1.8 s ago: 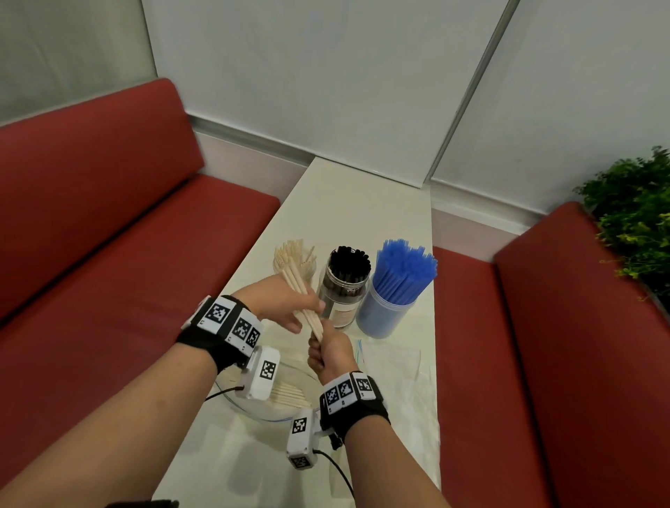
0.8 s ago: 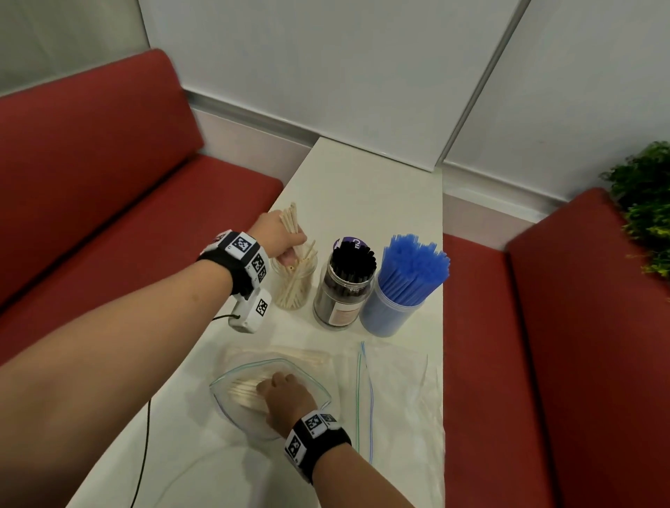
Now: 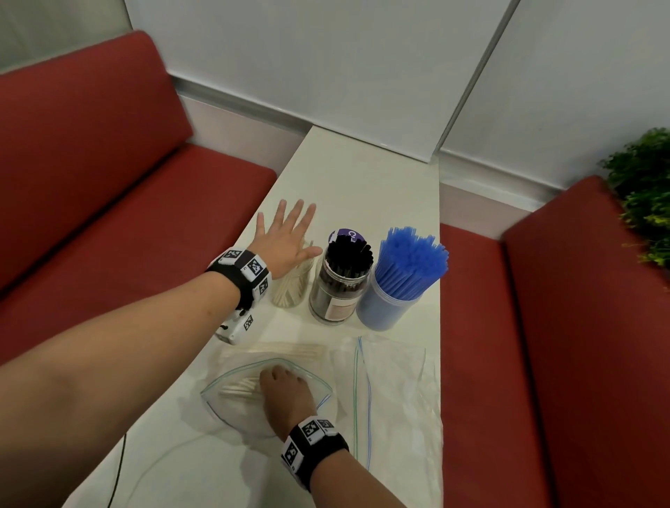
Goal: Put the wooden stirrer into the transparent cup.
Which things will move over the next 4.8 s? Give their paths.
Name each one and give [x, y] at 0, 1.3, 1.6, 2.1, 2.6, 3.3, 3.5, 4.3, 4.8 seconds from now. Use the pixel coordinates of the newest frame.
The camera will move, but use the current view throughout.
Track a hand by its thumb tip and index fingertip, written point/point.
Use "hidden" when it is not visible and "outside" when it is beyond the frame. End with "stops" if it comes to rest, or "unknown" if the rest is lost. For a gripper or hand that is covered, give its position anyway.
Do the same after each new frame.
bunch of wooden stirrers: hidden [285, 312] [300, 300] [299, 287] [276, 248] [294, 239] [293, 240] hidden hidden
left hand: [321, 249]/[312, 210] [321, 307]/[307, 328] [341, 283]/[314, 306] [330, 286]/[316, 301] [298, 253]/[292, 258] [307, 243]/[288, 246] [307, 234]/[296, 234] [279, 296]/[299, 233] [312, 281]/[295, 224]
right hand: [278, 395]/[270, 377] [268, 338]/[268, 314] [280, 338]/[274, 338] [280, 327]/[283, 314] [273, 407]/[270, 399] [284, 403]/[272, 383] [283, 405]/[270, 385] [286, 406]/[275, 390] [278, 397]/[272, 390]

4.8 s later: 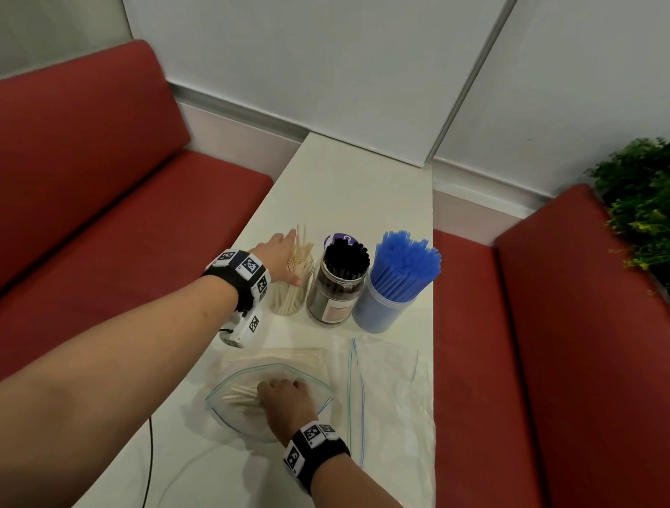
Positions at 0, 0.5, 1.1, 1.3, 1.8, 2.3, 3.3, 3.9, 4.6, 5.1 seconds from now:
bunch of wooden stirrers: hidden [262, 374] [286, 312] [288, 298] [269, 312] [254, 265] [290, 242] hidden hidden hidden
left hand: [307, 282]/[291, 227] [301, 286]/[282, 317] [323, 293]/[297, 325] [327, 286]/[302, 313] [295, 323]/[284, 326] [274, 272]/[269, 271] [301, 244]/[287, 251] [300, 218]/[291, 228] [304, 214]/[302, 207] [290, 226]/[294, 215]
right hand: [272, 397]/[267, 391] [244, 375]/[254, 381] [261, 340]/[272, 356] [266, 344]/[277, 341] [255, 343]/[267, 358] [256, 403]/[252, 394] [277, 399]/[264, 375] [276, 397]/[268, 380] [273, 390]/[271, 372] [270, 392]/[269, 388]

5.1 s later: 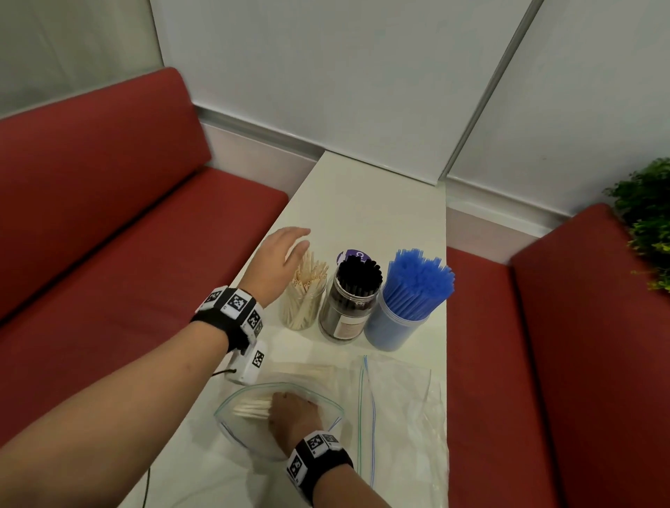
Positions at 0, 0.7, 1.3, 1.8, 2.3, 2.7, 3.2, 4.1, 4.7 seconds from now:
bunch of wooden stirrers: [258, 410] [277, 382] [288, 304] [299, 291] [298, 320] [281, 260] [296, 239] [314, 259] hidden
left hand: [305, 243]/[309, 232] [300, 343]/[280, 370] [323, 304]/[309, 327] [334, 288]/[310, 307] [318, 338]/[314, 336] [302, 274]/[297, 271] [310, 248]/[305, 245] [319, 226]/[323, 235] [332, 304]/[331, 263]
right hand: [281, 407]/[279, 403] [261, 393]/[273, 400] [266, 336]/[274, 317] [314, 299]/[291, 291] [313, 328]/[298, 332] [294, 355]/[279, 377] [275, 415]/[269, 420] [280, 419]/[276, 425] [283, 417]/[276, 424]

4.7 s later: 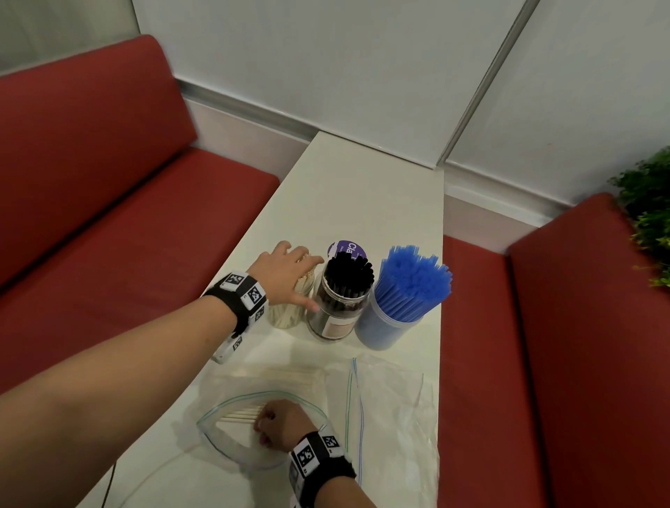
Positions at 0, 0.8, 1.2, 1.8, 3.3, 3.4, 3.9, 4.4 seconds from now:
bunch of wooden stirrers: hidden hidden hidden hidden [246, 367] [257, 343] [252, 324] [262, 337]
left hand: [319, 305]/[319, 259] [299, 316]/[314, 263] [287, 302]/[313, 270] [289, 266]/[305, 270] [230, 369]/[238, 363] [230, 340]/[242, 352] [252, 344]/[251, 362] [259, 361]/[252, 380]
right hand: [266, 423]/[259, 431] [265, 424]/[253, 434] [264, 424]/[253, 434] [267, 426]/[263, 396] [224, 384]/[223, 377] [226, 347]/[233, 358] [214, 290]/[230, 307] [225, 321]/[242, 333]

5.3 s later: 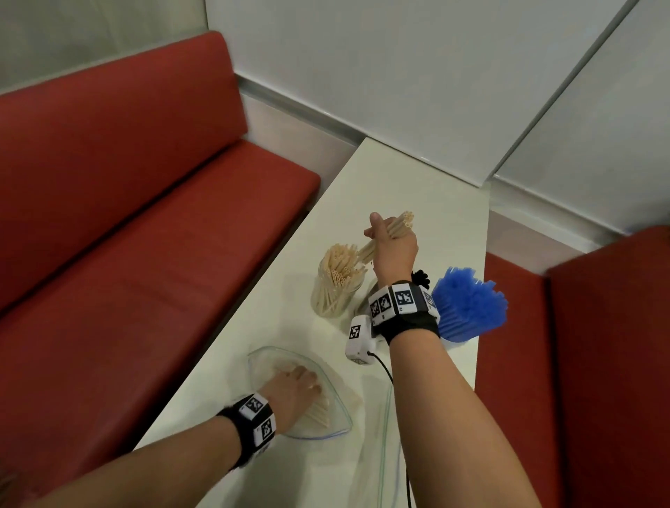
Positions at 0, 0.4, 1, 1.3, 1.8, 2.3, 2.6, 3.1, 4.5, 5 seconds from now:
bunch of wooden stirrers: [383, 238] [383, 236] [370, 243] hidden hidden hidden hidden hidden hidden hidden
bunch of wooden stirrers: hidden hidden hidden hidden hidden hidden hidden [320, 386] [365, 330] [340, 341]
left hand: [301, 397]/[315, 384] [302, 402]/[311, 390] [305, 383]/[306, 383] [300, 387]/[299, 381] [290, 397]/[286, 395] [322, 380]/[320, 367] [320, 381]/[318, 372] [315, 394]/[308, 390] [342, 323]/[358, 350] [329, 351]/[326, 363]
right hand: [377, 216]/[369, 234] [375, 216]/[368, 233] [351, 229]/[352, 240] [356, 234]/[358, 232] [325, 259]/[346, 238] [323, 242]/[325, 223] [300, 355]/[291, 362] [321, 414]/[327, 397] [362, 278]/[373, 315] [328, 336]/[331, 342]

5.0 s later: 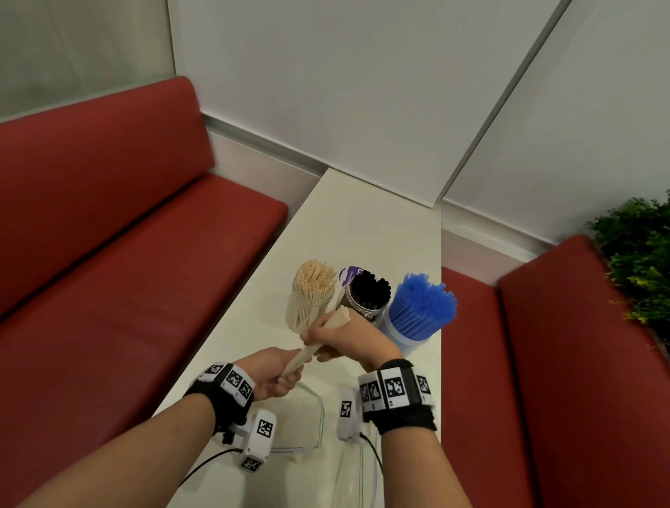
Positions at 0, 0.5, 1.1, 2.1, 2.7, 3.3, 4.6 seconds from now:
bunch of wooden stirrers: [315, 342] [335, 276] [330, 281] hidden hidden hidden hidden
bunch of wooden stirrers: hidden hidden hidden hidden [298, 408] [300, 409] [328, 335]
left hand: [305, 355]/[303, 366] [288, 394]/[288, 404] [273, 411]/[291, 397] [275, 409]/[283, 396] [276, 410]/[279, 411] [280, 412]/[287, 401] [349, 347]/[330, 361]
right hand: [303, 336]/[307, 341] [329, 274]/[331, 275] [316, 279]/[330, 278] [289, 310]/[278, 306] [323, 418]/[307, 405] [315, 420]/[307, 411] [349, 330]/[321, 335]

